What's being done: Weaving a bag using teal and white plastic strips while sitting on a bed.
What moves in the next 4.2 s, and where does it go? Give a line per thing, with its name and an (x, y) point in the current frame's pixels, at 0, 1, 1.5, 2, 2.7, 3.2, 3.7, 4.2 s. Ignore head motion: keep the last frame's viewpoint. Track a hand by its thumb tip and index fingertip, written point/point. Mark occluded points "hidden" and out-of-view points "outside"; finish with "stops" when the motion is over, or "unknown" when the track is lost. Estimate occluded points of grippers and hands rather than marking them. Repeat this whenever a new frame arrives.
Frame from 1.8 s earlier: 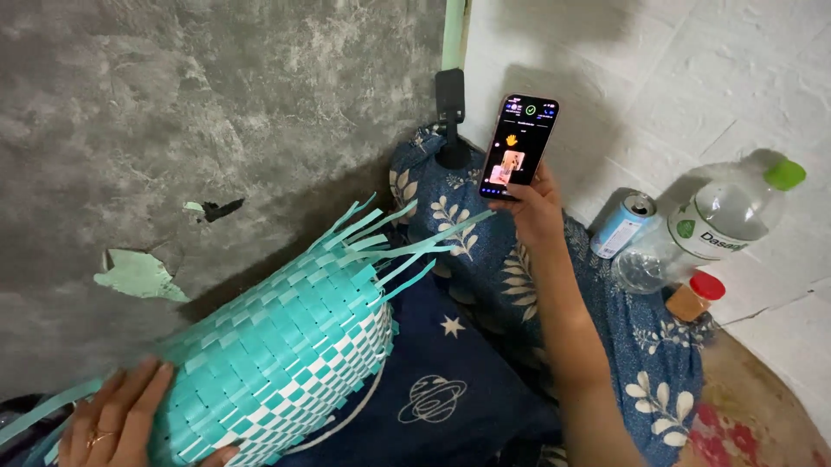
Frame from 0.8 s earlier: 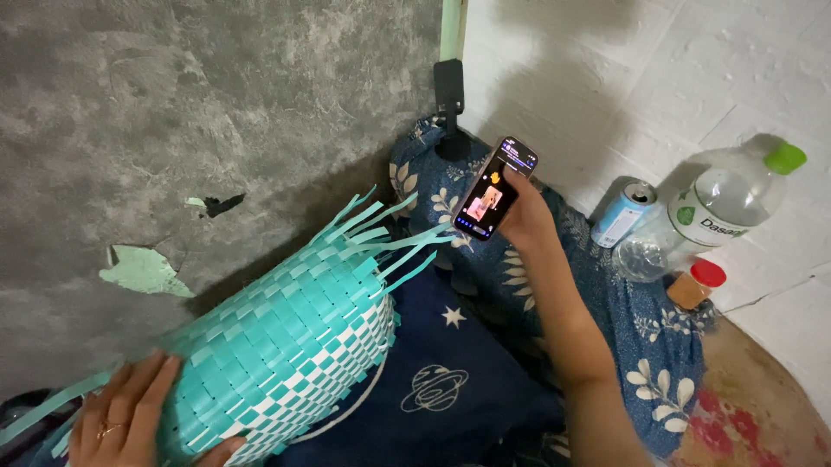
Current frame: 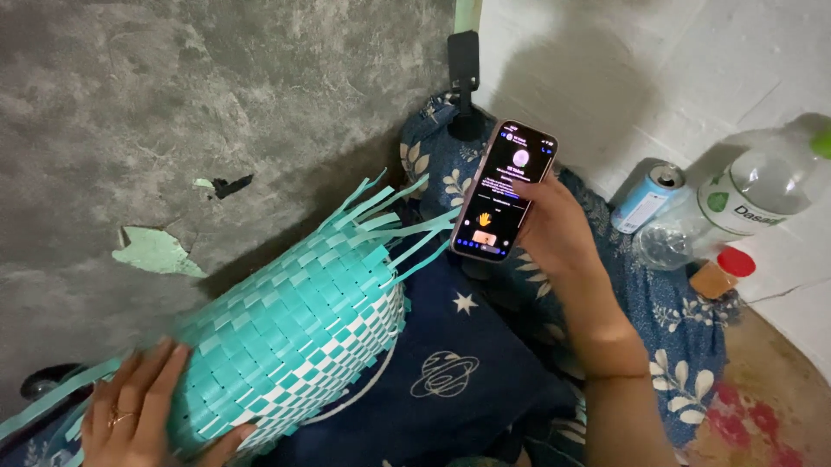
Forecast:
smartphone in a pink case: (505, 192) (501, 207) (499, 207) (504, 193) (527, 231) (503, 254) (500, 258) (511, 265)
left hand: (258, 418)/(183, 351) (260, 418)/(183, 351) (262, 421)/(185, 352) (259, 421)/(182, 351) (477, 283)/(461, 219) (479, 319)/(472, 249) (478, 304)/(467, 247) (485, 313)/(479, 253)
right hand: (512, 186)/(499, 153) (516, 200)/(487, 176) (528, 169)/(490, 167) (534, 203)/(508, 172) (506, 267)/(520, 216) (500, 328)/(512, 220) (497, 305)/(516, 223) (482, 335)/(529, 224)

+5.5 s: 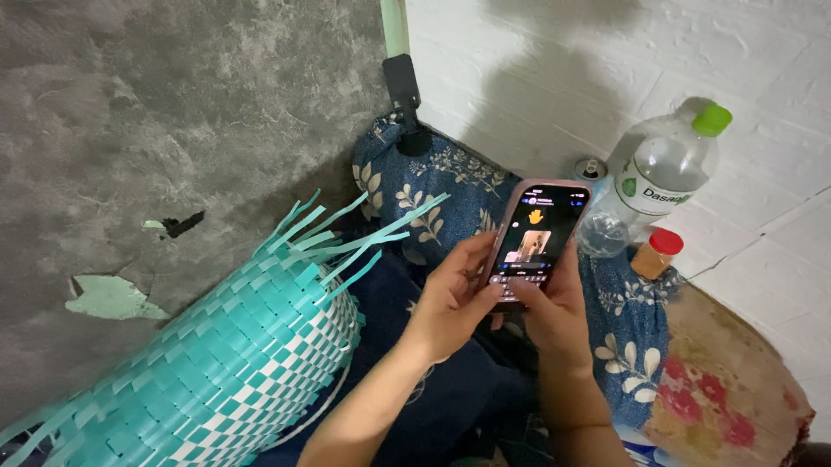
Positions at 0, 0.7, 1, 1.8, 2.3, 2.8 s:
smartphone in a pink case: (535, 241) (519, 245) (522, 246) (500, 258) (497, 261) (502, 256)
left hand: (503, 290)/(501, 234) (499, 303)/(487, 230) (501, 304)/(491, 233) (494, 222)/(492, 187) (499, 218)/(490, 190) (486, 259)/(479, 188)
right hand: (510, 290)/(547, 220) (521, 291)/(537, 218) (512, 287)/(535, 214) (533, 279)/(512, 223) (532, 285)/(504, 221) (529, 275)/(517, 218)

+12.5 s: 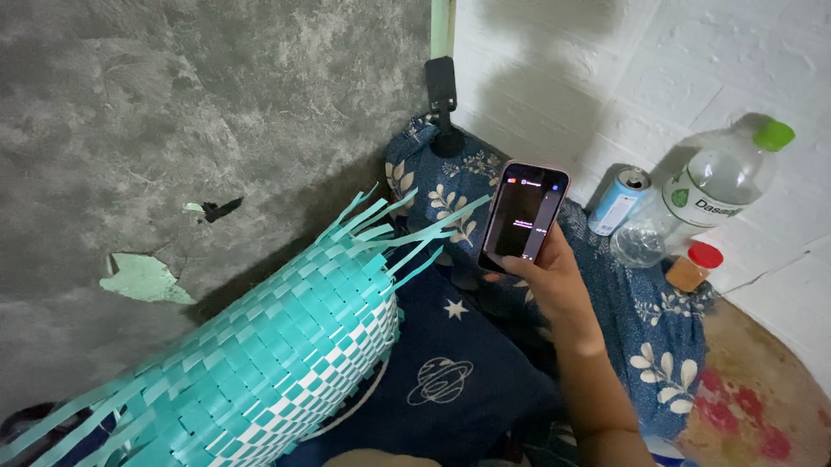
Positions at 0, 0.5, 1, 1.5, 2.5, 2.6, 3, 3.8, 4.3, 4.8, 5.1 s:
smartphone in a pink case: (523, 218) (521, 217) (545, 215) (572, 214) (567, 319) (568, 316) (575, 320) (573, 324) (568, 320) (571, 323) (568, 313)
right hand: (500, 260)/(515, 212) (505, 264)/(515, 216) (534, 242)/(540, 204) (557, 249)/(567, 210) (556, 360)/(558, 306) (552, 364)/(560, 306) (559, 360)/(564, 309) (529, 357)/(558, 323) (535, 356)/(554, 317) (528, 360)/(555, 318) (521, 360)/(552, 313)

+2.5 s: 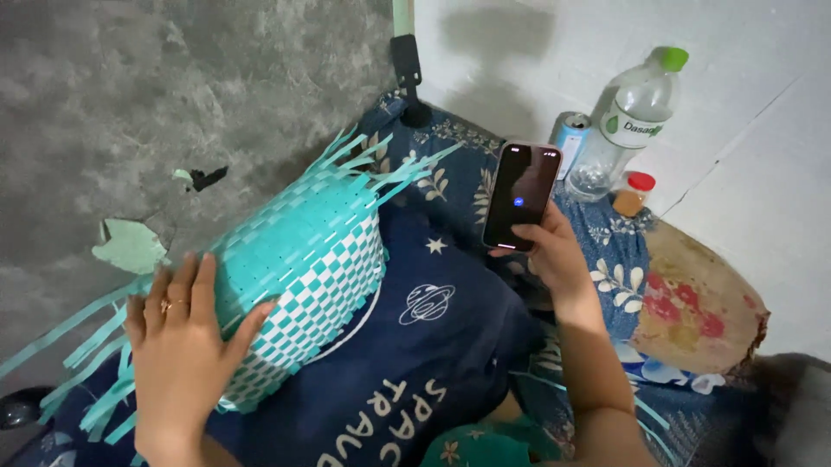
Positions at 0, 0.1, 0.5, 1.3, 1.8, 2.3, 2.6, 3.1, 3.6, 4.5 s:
right hand: (515, 228)/(514, 190) (512, 232)/(515, 190) (517, 224)/(518, 189) (494, 231)/(516, 207) (498, 228)/(511, 199) (493, 230)/(512, 200) (488, 233)/(510, 198) (496, 227)/(512, 190) (487, 234)/(504, 210) (518, 212)/(513, 179)

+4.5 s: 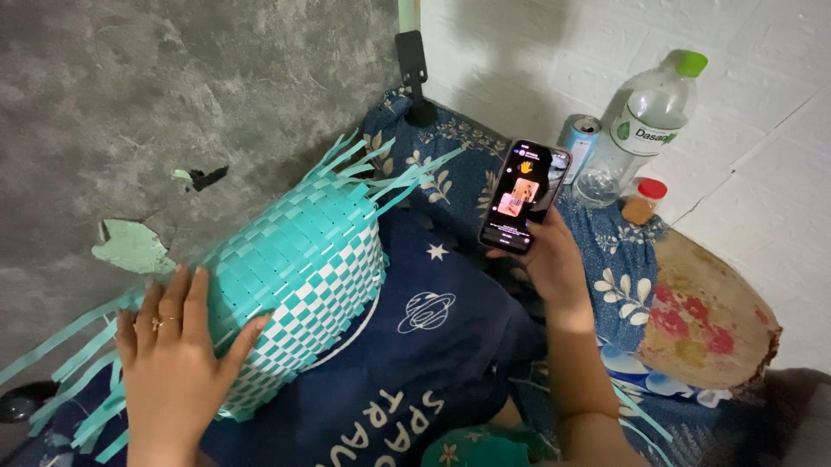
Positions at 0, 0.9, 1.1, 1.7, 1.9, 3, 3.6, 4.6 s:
right hand: (527, 224)/(522, 188) (535, 228)/(524, 190) (533, 231)/(528, 190) (553, 210)/(532, 183) (542, 217)/(527, 189) (524, 243)/(525, 201) (528, 234)/(528, 196) (533, 238)/(530, 196)

